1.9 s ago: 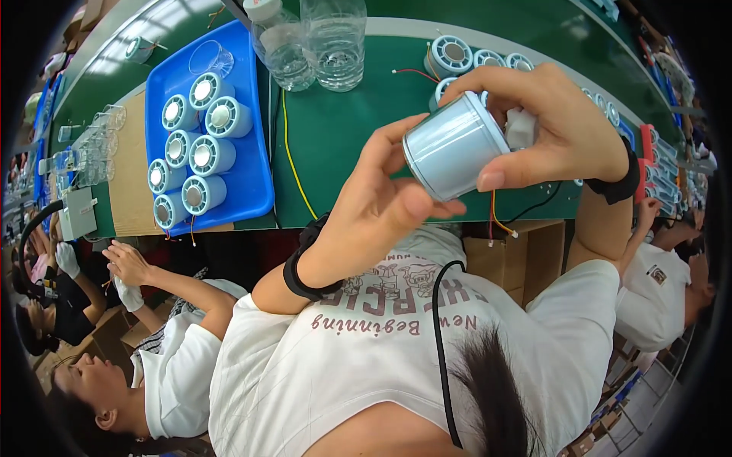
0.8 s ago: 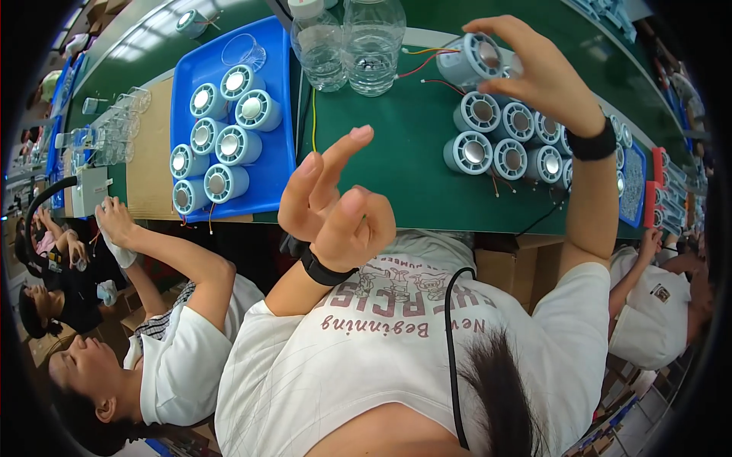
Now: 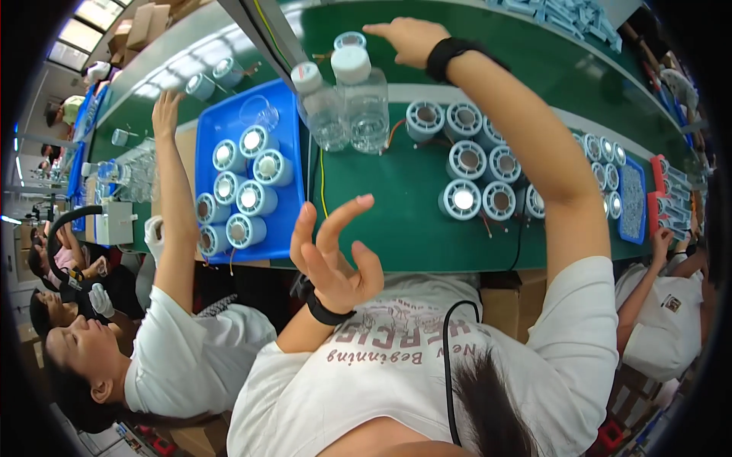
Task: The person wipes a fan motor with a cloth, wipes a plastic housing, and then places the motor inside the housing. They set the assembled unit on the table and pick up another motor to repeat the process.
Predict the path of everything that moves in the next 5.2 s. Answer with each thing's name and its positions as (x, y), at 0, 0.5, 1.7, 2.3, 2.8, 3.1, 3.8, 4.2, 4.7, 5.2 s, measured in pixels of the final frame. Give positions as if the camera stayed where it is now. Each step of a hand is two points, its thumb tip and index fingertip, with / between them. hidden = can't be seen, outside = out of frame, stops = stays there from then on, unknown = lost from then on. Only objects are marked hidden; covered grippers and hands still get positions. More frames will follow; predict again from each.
light blue cylindrical fan motor unit: (350, 43) (396, 46) (458, 228) (412, 218) (420, 163) (415, 158) (420, 166) stops
light blue cylindrical fan motor unit: hidden hidden hidden hidden hidden hidden (336, 48) (363, 38) (387, 259) (365, 271)
small white wiping cloth: hidden hidden (529, 203) (483, 189) hidden hidden hidden hidden (481, 209) (468, 240)
left hand: (348, 236)/(318, 230) (368, 237)/(374, 214) (459, 279)/(421, 179) (385, 233)/(417, 193) (371, 223)/(390, 178) (375, 218)/(408, 189) (334, 215)/(385, 202) (342, 205)/(388, 196) (363, 220)/(424, 187) (365, 260)/(393, 196)
right hand: (405, 51)/(367, 24) (418, 53)/(382, 36) (502, 243)/(457, 181) (464, 247)/(421, 163) (431, 182)/(445, 144) (418, 170)/(451, 136) (356, 49)/(328, 37) (405, 45)/(389, 16) (447, 248)/(412, 174) (460, 234)/(436, 180)

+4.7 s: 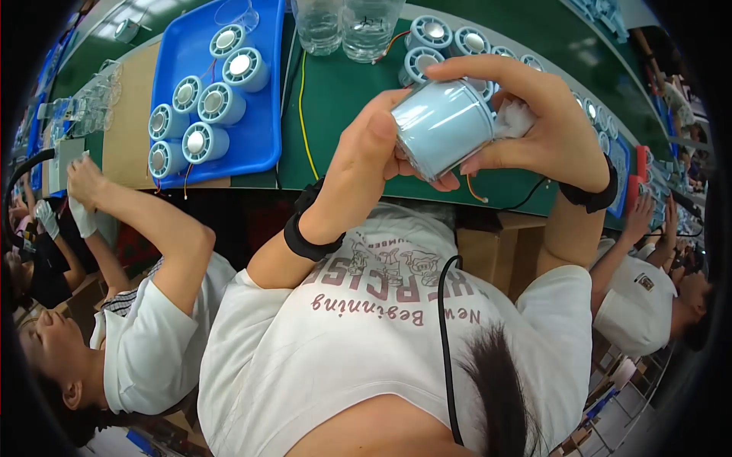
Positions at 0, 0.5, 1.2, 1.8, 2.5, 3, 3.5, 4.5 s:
light blue cylindrical fan motor unit: (444, 126) (404, 145) (409, 143) (407, 154) (515, 86) (532, 75) stops
light blue cylindrical fan motor unit: hidden hidden hidden hidden outside outside outside (481, 97)
small white wiping cloth: (514, 119) (496, 151) (507, 92) (523, 123) (528, 102) hidden hidden (553, 116)
left hand: (372, 106)/(434, 95) (370, 158)/(400, 95) (374, 175)/(390, 93) (376, 197)/(373, 90) (414, 156)/(433, 116) (400, 144)/(412, 113) (384, 143)/(397, 109) (439, 131)/(434, 84)
right hand: (465, 160)/(438, 65) (496, 138)/(458, 83) (506, 100)/(514, 75) (524, 126)/(542, 98) (486, 113)/(504, 62) (511, 62)/(524, 49) (481, 10)/outside (515, 147)/(496, 49)

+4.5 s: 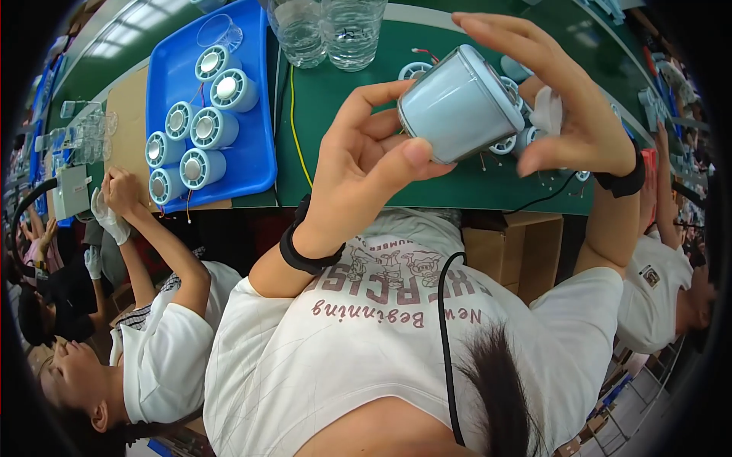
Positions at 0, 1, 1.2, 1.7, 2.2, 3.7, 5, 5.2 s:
light blue cylindrical fan motor unit: (460, 105) (476, 52) (478, 54) (478, 54) (478, 54) (478, 54) hidden hidden
light blue cylindrical fan motor unit: hidden hidden hidden outside (482, 12) (512, 61) (512, 61) hidden
light blue cylindrical fan motor unit: hidden hidden hidden hidden hidden outside (502, 117) (498, 121)
small white wiping cloth: (547, 111) hidden hidden hidden (535, 26) hidden (589, 136) (575, 159)
left hand: (423, 141)/(417, 87) (386, 97)/(400, 85) (384, 98)/(397, 84) (375, 136)/(388, 116) (426, 139)/(415, 74) (405, 107)/(408, 68) (463, 120)/(477, 104) (488, 175)/(463, 93)
right hand: (507, 148)/(476, 42) (482, 68)/(483, 37) (469, 50)/(470, 17) outside (500, 58)/outside (475, 10)/outside (570, 174)/(534, 61) (588, 128)/(519, 82)

